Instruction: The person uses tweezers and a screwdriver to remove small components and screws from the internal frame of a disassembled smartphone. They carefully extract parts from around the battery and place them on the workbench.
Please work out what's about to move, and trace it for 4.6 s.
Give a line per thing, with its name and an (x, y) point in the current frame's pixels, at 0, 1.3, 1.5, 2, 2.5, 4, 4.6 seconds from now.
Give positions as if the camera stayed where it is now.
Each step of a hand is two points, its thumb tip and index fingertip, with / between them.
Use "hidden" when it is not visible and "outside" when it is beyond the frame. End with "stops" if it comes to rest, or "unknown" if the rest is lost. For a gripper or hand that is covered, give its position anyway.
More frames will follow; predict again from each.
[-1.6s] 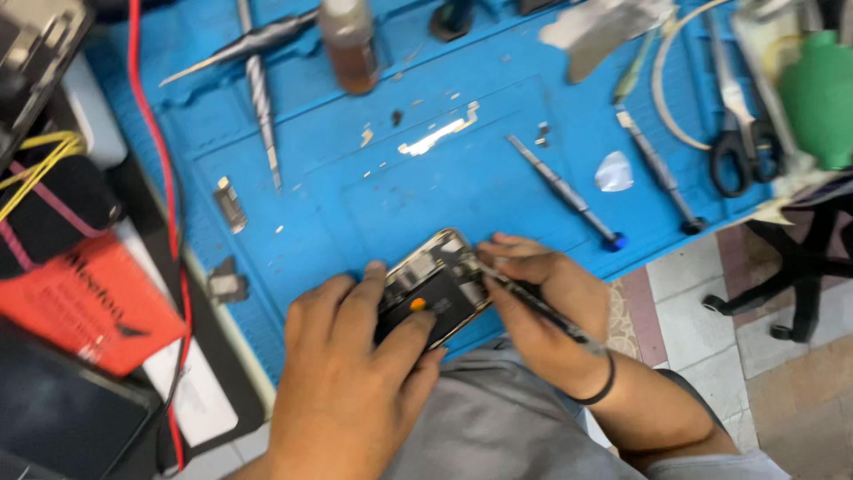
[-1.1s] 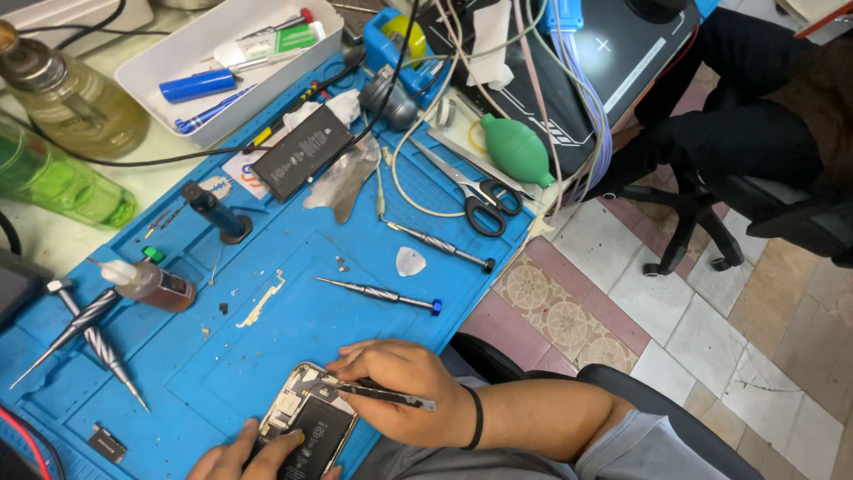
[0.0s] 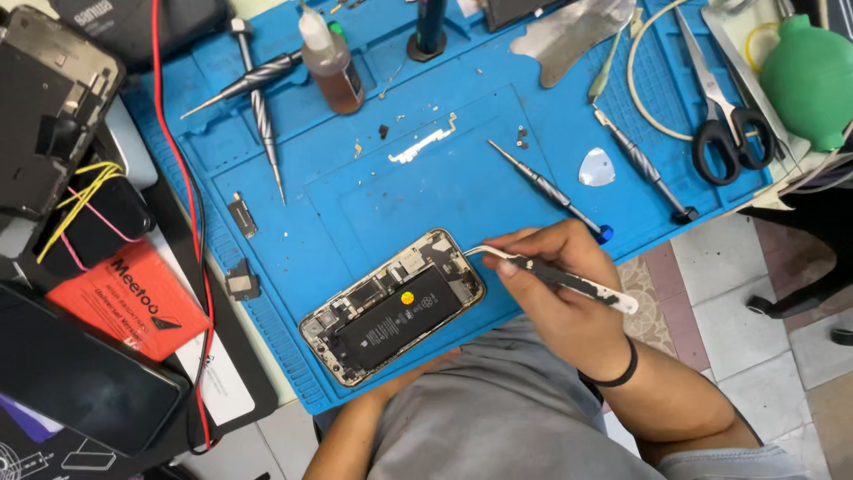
curved metal tweezers: (553, 275) (531, 244) (536, 235) (536, 242) (583, 214) (522, 256) (519, 260)
left hand: (451, 352)/(435, 326) outside/(482, 454) (403, 305)/(403, 294) (421, 235)/(413, 202) (418, 229)/(414, 204) (415, 247)/(418, 224) (409, 253)/(414, 230)
right hand: (508, 266)/(519, 253) (482, 240)/(490, 222) (481, 231)/(495, 215) (483, 236)/(496, 220) (592, 216)/(570, 200) (492, 273)/(479, 238) (493, 277)/(478, 258)

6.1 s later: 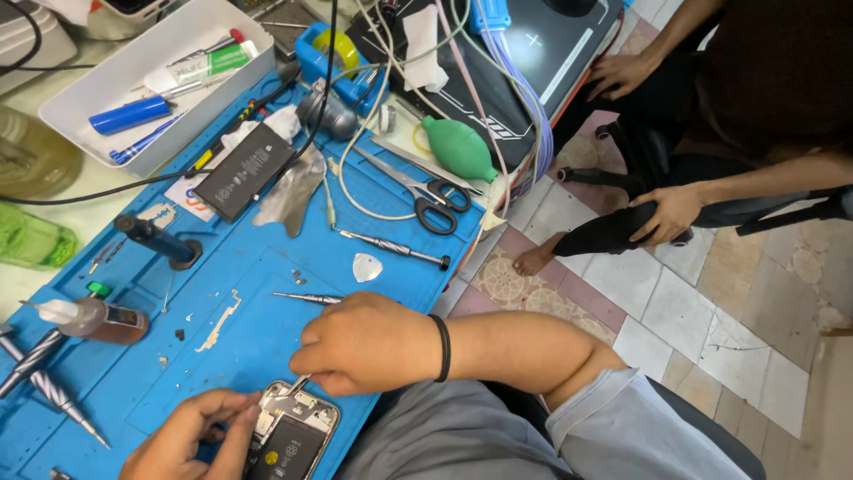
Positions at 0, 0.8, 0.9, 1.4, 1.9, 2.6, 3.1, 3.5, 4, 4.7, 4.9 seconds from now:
opened smartphone with exposed battery: (279, 460) (280, 452) (279, 451) (276, 464) outside outside stops
left hand: (255, 406)/(241, 397) (252, 402)/(240, 394) (251, 402)/(239, 394) (259, 405)/(250, 387) (247, 418)/(241, 400) (240, 419)/(232, 402) stops

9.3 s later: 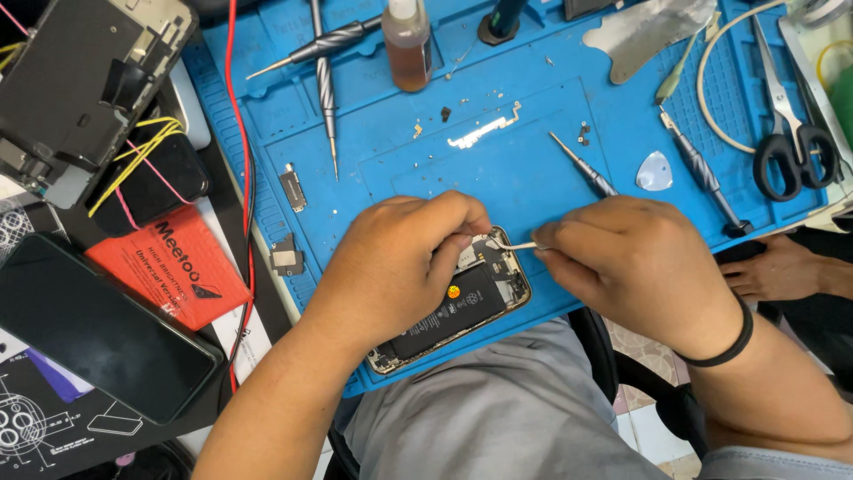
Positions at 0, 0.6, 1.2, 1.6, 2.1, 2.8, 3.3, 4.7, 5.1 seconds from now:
curved metal tweezers: (565, 244) (565, 243) (565, 239) (564, 243) (564, 244) (566, 245) (621, 297) (563, 337) (566, 334)
right hand: (545, 255)/(548, 242) (544, 254)/(552, 245) (545, 254)/(545, 239) (546, 254)/(551, 244) (546, 258)/(551, 246) (547, 257)/(543, 239) (584, 305)/(578, 270) (535, 327)/(545, 310) (540, 324)/(545, 306)

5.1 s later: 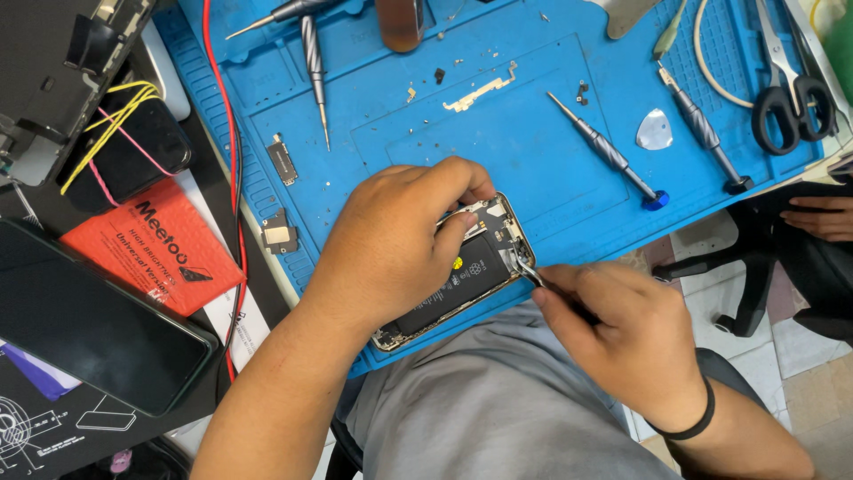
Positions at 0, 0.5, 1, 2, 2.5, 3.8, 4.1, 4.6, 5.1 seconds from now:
opened smartphone with exposed battery: (446, 272) (452, 264) (457, 259) (439, 258) (441, 262) (399, 264) (395, 265) (414, 283) (422, 280)
curved metal tweezers: (568, 301) (572, 294) (576, 279) (631, 259) (581, 294) (664, 237) (672, 214) (599, 248) (591, 265)
left hand: (474, 216)/(480, 193) (484, 303)/(507, 180) (484, 300)/(516, 169) (503, 313)/(529, 209) (508, 307)/(517, 222) (403, 365)/(342, 240) (388, 357)/(335, 243) (442, 363)/(350, 285) (435, 366)/(311, 281)
right hand: (541, 293)/(545, 274) (552, 292)/(555, 271) (548, 280)/(549, 257) (603, 259)/(597, 235) (565, 283)/(558, 255) (663, 227)/(639, 197) (633, 221)/(639, 216) (556, 234)/(564, 209) (550, 241)/(557, 219)

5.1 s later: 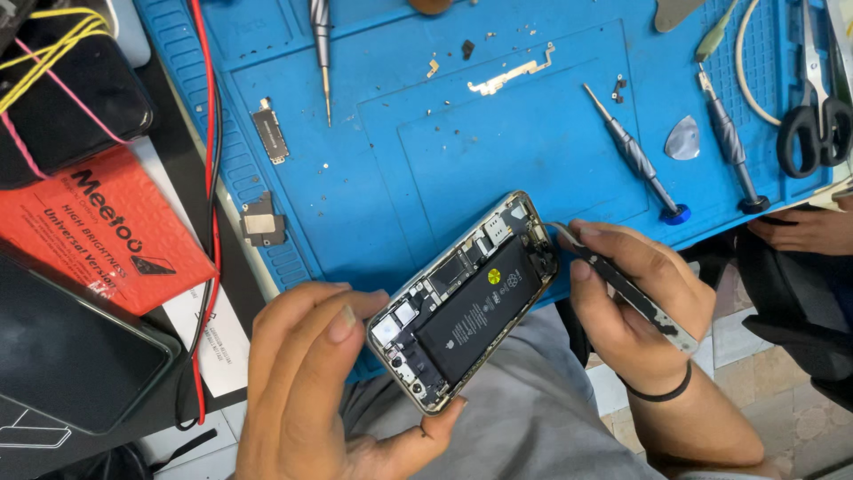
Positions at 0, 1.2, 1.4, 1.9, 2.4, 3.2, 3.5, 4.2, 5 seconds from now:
opened smartphone with exposed battery: (464, 301) (466, 296) (468, 298) (470, 281) (470, 282) (464, 276) (465, 277) (469, 304) (492, 330)
curved metal tweezers: (624, 285) (646, 242) (645, 251) (715, 251) (780, 235) (596, 229) (598, 224) (647, 217) hidden
left hand: (458, 391)/(345, 308) (446, 388)/(336, 295) (439, 387)/(332, 294) (413, 365)/(349, 269) (417, 366)/(333, 269) (415, 360)/(340, 265) (417, 361)/(344, 267) (410, 389)/(352, 340) (183, 253)/(190, 177)
right hand: (579, 253)/(592, 231) (597, 228)/(600, 223) (596, 233)/(604, 227) (656, 243)/(668, 236) (790, 223)/(736, 229) (531, 245)/(515, 213) (542, 239)/(530, 209) (597, 237)/(604, 194) (584, 306)/(535, 273)

